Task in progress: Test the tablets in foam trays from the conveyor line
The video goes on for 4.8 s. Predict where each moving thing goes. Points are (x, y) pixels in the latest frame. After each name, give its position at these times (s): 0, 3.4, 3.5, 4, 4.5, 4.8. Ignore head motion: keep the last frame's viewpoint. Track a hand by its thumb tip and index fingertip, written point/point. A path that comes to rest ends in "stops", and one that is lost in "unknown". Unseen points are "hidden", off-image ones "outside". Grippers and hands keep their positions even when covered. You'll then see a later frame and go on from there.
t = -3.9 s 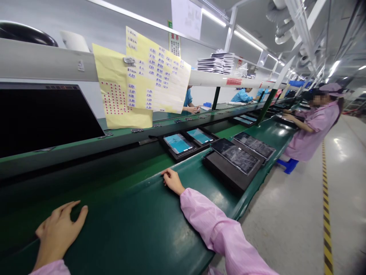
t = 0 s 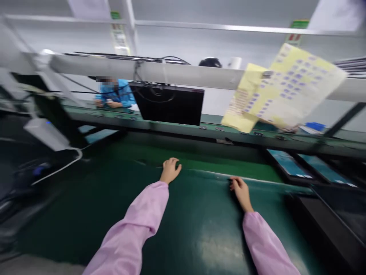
black foam tray with two tablets: (93, 134) (220, 239) (224, 234) (217, 239) (212, 239) (211, 237)
black tablet: hidden (228, 192) (224, 189) (215, 194) (210, 194) (210, 194)
right hand: (231, 175)/(231, 179) (256, 201)/(274, 198) (248, 189)/(263, 182) (231, 188)/(246, 175) (234, 240)/(255, 208) (234, 261)/(258, 221)

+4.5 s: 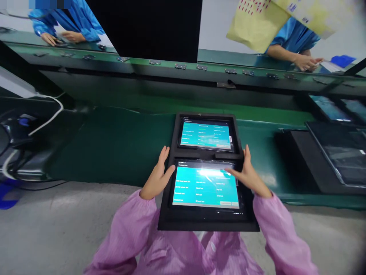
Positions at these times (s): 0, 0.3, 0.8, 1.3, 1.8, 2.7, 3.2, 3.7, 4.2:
left hand: (173, 164)/(165, 146) (177, 153)/(169, 137) (174, 133)/(176, 123) (173, 134)/(175, 125) stops
right hand: (225, 163)/(247, 141) (223, 174)/(247, 150) (216, 141)/(217, 129) (191, 129)/(191, 124) (228, 152)/(224, 147) (188, 149)/(190, 137) (188, 156)/(185, 144) (190, 186)/(185, 169) (236, 213)/(228, 203)

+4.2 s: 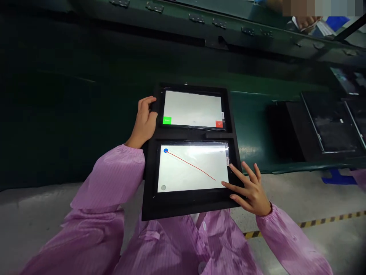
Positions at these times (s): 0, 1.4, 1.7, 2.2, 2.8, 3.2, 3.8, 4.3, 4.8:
left hand: (153, 114)/(156, 101) (155, 114)/(160, 102) (161, 130)/(170, 123) (147, 132)/(157, 115) (142, 146)/(155, 133) (169, 119)/(173, 108) (196, 128)/(195, 123) (154, 130)/(162, 123) (164, 122)/(169, 111)
right hand: (230, 193)/(221, 184) (171, 214)/(167, 178) (181, 204)/(178, 176) (191, 199)/(187, 167) (168, 188)/(167, 167) (174, 188)/(172, 164) (164, 213)/(170, 185) (156, 226)/(159, 187) (190, 193)/(188, 172)

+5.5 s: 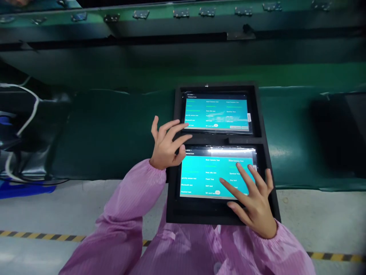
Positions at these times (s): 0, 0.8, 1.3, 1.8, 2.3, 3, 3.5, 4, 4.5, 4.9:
left hand: (185, 143)/(192, 138) (198, 101)/(201, 96) (195, 96)/(195, 94) (195, 98)/(195, 96) (193, 98)/(196, 96) (186, 96)/(194, 93) (185, 98)/(191, 96) (185, 99)/(191, 97) (188, 99)/(194, 95) (187, 95)/(193, 96)
right hand: (228, 198)/(220, 179) (255, 142)/(250, 127) (206, 176)/(201, 167) (209, 165)/(207, 154) (214, 155)/(218, 143) (228, 126)/(221, 119) (227, 125)/(219, 119) (226, 126)/(218, 120) (224, 129)/(217, 122) (223, 135)/(215, 127)

